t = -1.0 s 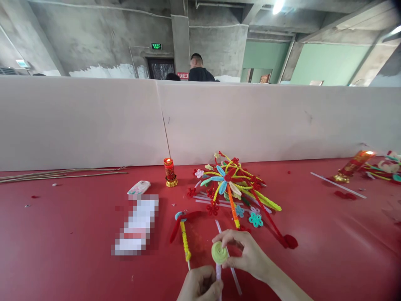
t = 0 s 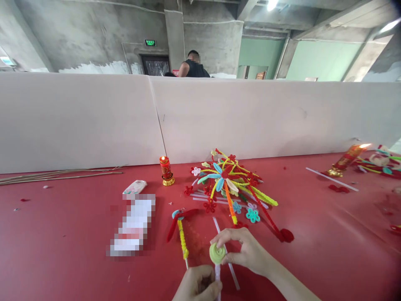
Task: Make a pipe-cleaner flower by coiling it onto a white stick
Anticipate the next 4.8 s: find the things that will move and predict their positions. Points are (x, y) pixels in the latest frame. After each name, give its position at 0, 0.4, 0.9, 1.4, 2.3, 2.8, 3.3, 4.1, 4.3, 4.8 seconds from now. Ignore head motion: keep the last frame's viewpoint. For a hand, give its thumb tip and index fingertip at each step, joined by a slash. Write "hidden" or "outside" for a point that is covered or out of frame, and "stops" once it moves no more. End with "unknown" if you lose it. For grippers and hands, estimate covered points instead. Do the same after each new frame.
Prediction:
yellow pipe-cleaner coil on pale pink stick: (217, 264) (209, 256) (212, 259) (218, 257) (210, 252) (205, 249) (200, 242) stops
left hand: (226, 280)/(215, 293) (216, 263)/(212, 277) (225, 272)/(215, 285) (219, 263)/(213, 277) unknown
right hand: (220, 266)/(217, 250) (220, 239)/(218, 235) (215, 250)/(219, 254) (219, 237)/(223, 247) unknown

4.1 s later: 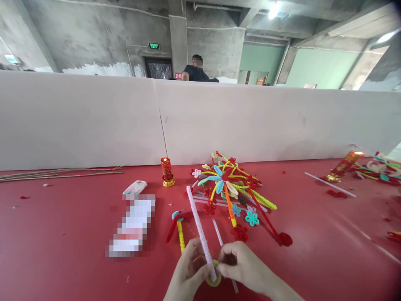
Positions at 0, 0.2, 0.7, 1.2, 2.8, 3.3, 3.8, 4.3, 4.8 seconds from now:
yellow pipe-cleaner coil on pale pink stick: (204, 247) (202, 245) (202, 246) (205, 251) (197, 263) (201, 261) outside (213, 270) (208, 268)
left hand: (214, 261)/(211, 251) (212, 259)/(210, 251) (212, 260)/(210, 248) (213, 268)/(214, 255) (213, 266)/(210, 256) (210, 268)/(212, 260) (206, 293)/(217, 284) (199, 271)/(206, 261) (216, 268)/(209, 278)
right hand: (219, 268)/(221, 274) (219, 264)/(221, 279) (221, 244)/(221, 262) (227, 230)/(216, 229) unknown

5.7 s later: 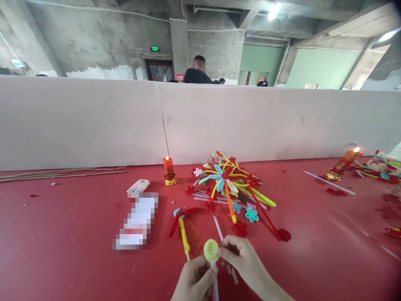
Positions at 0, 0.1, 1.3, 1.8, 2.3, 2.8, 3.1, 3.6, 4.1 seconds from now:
yellow pipe-cleaner coil on pale pink stick: (213, 263) (212, 263) (220, 276) (220, 276) (220, 276) (222, 280) (222, 267) (219, 258) (220, 258)
left hand: (219, 265)/(215, 278) (218, 263)/(214, 278) (220, 277)/(211, 242) (208, 249)/(212, 264) (218, 293)/(224, 263) (215, 277)/(224, 253) (218, 281)/(225, 259) (223, 290)/(233, 276) (224, 287)/(234, 277)
right hand: (215, 248)/(220, 257) (215, 247)/(220, 257) (230, 241)/(217, 243) (246, 226)/(227, 222) (226, 257)/(217, 240) (220, 258)/(216, 270) (243, 217)/(236, 220) (228, 230)/(227, 233) (238, 218)/(229, 219)

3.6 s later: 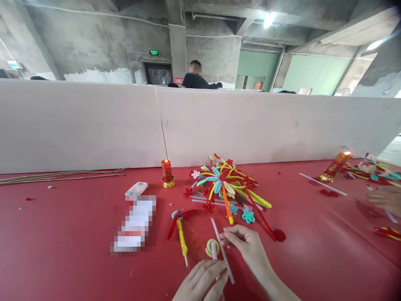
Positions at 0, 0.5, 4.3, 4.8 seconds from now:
yellow pipe-cleaner coil on pale pink stick: (214, 255) (215, 255) (221, 243) (209, 251)
right hand: (224, 231)/(224, 234) (234, 219)/(226, 220) (214, 243)/(215, 260) (204, 272)/(210, 283)

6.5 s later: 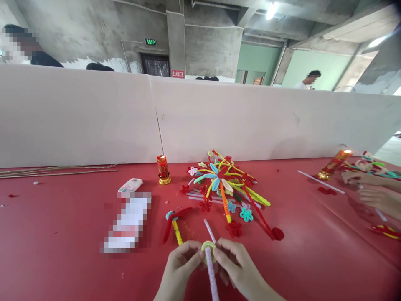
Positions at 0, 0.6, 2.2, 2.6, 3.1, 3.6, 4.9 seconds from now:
blue and red pipe-cleaner flower on yellow stem: (176, 229) (176, 229) (176, 229) (178, 232) (205, 243) (211, 251) (195, 251)
left hand: (206, 249)/(208, 252) (206, 251)/(207, 259) (205, 259)/(220, 250) (170, 222)/(169, 225) (203, 229)/(199, 237) (215, 249)/(212, 251) (193, 239)/(191, 247)
right hand: (212, 249)/(210, 261) (208, 253)/(208, 268) (245, 209)/(239, 208) (240, 213)/(233, 212) (225, 237)/(221, 221) (220, 248)/(215, 233) (257, 225)/(254, 232)

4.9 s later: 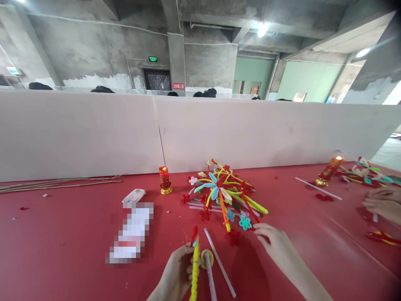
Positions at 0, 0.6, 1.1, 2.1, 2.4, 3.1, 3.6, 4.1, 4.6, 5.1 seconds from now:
blue and red pipe-cleaner flower on yellow stem: (195, 259) (210, 257) (214, 242) (205, 257) (207, 256) (206, 247) (206, 243) (204, 242) (204, 243) (207, 236)
left hand: (194, 248)/(192, 255) (210, 249)/(212, 255) (197, 242)/(202, 236) (201, 249)/(200, 243) (201, 249)/(203, 249) (199, 245)/(201, 239) (201, 247)/(200, 236) (200, 243)/(196, 253) (201, 244)/(199, 247) (194, 238)/(196, 247)
right hand: (254, 233)/(252, 240) (210, 259)/(207, 246) (217, 253)/(216, 251) (216, 247)/(212, 249) (213, 249)/(212, 253) (214, 257)/(211, 263) (216, 252)/(213, 256) (214, 253)/(209, 260) (212, 256)/(209, 265) (218, 248)/(215, 250)

